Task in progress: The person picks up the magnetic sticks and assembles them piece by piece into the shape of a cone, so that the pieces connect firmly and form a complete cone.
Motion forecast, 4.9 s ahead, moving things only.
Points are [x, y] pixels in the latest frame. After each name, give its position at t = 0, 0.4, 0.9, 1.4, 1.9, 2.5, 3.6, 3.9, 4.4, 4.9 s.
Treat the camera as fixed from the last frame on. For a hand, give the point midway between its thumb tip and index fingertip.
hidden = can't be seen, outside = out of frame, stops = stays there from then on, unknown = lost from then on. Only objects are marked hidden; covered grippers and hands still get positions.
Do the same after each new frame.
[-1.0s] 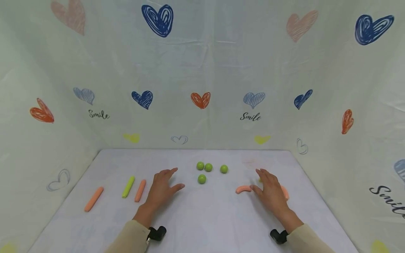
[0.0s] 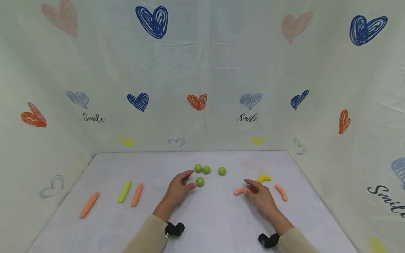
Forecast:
green magnetic ball: [200, 181] [200, 182] [200, 183] [195, 187] [196, 188] [196, 190] [197, 189] [198, 189] [200, 191] [200, 192]
curved pink magnetic stick: [242, 190] [240, 191] [241, 192] [240, 188] [229, 185] [212, 186] [206, 191] [206, 198] [196, 204] [197, 203]
left hand: [193, 180] [199, 181] [199, 186] [195, 189] [195, 190] [196, 192] [197, 191] [196, 191] [197, 193] [196, 205]
right hand: [243, 188] [241, 192] [241, 194] [240, 191] [229, 187] [211, 189] [206, 194] [204, 196] [201, 204] [202, 205]

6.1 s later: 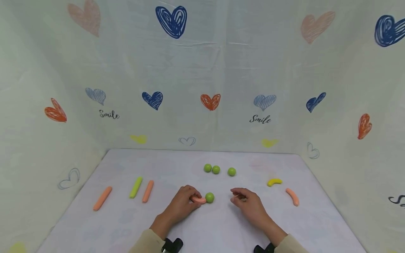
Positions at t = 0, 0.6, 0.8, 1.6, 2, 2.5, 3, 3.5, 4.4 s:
curved pink magnetic stick: [294, 196] [294, 196] [294, 196] [282, 196] [279, 195] [280, 193] [279, 193] [281, 195] [254, 191]
right hand: [230, 197] [277, 185] [292, 186] [285, 194] [280, 192] [277, 194] [276, 194] [279, 192] [254, 188]

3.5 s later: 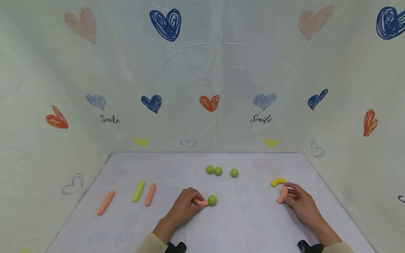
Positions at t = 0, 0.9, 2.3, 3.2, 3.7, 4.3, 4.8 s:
curved pink magnetic stick: [284, 195] [257, 192] [223, 193] [221, 193] [221, 191] stops
right hand: [283, 192] [256, 189] [223, 191] [221, 190] [220, 190] [219, 190] [216, 196]

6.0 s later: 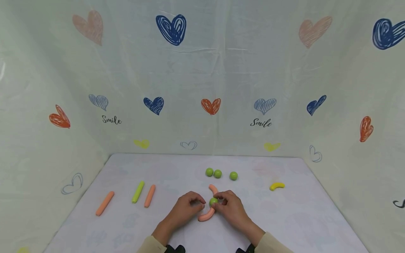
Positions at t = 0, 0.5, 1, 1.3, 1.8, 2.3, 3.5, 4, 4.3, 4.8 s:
green magnetic ball: [209, 172] [209, 172] [209, 172] [209, 172] [209, 172] [207, 172] [205, 186] stops
left hand: [203, 207] [200, 188] [204, 173] [206, 172] [209, 173] [206, 173] [205, 188] [205, 188] [205, 188] [203, 191]

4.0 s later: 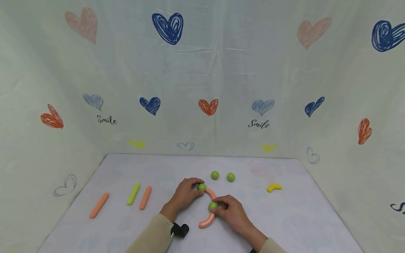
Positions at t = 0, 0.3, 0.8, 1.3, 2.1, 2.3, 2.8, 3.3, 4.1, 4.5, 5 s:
green magnetic ball: [213, 207] [213, 207] [212, 208] [211, 210] [206, 213] [199, 212] [198, 209] hidden hidden hidden hidden
curved pink magnetic stick: [208, 222] [207, 222] [206, 223] [203, 223] hidden hidden hidden [186, 191] [191, 188] stops
curved pink magnetic stick: [211, 194] [212, 194] [211, 195] [214, 197] [216, 206] [211, 209] [208, 209] stops
green magnetic ball: [202, 188] [203, 188] [203, 188] [207, 189] [215, 193] [215, 195] [214, 199] [217, 203] [215, 208] stops
left hand: [202, 190] [202, 190] [200, 192] [206, 212] [205, 217] [199, 215] [205, 213] [210, 213] [208, 215] stops
right hand: [210, 208] [210, 210] [210, 210] [211, 212] [214, 211] [215, 211] [216, 210] [223, 210] [241, 205] [254, 199] [277, 188]

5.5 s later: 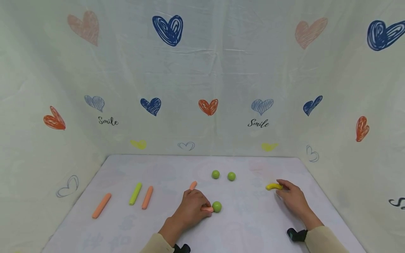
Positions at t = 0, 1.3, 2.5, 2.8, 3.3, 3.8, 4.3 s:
curved yellow magnetic stick: [274, 186] [269, 185] [274, 184] [275, 184] [263, 187] [236, 195] [228, 197]
right hand: [278, 188] [266, 189] [272, 186] [272, 186] [259, 190] [232, 198] [225, 199]

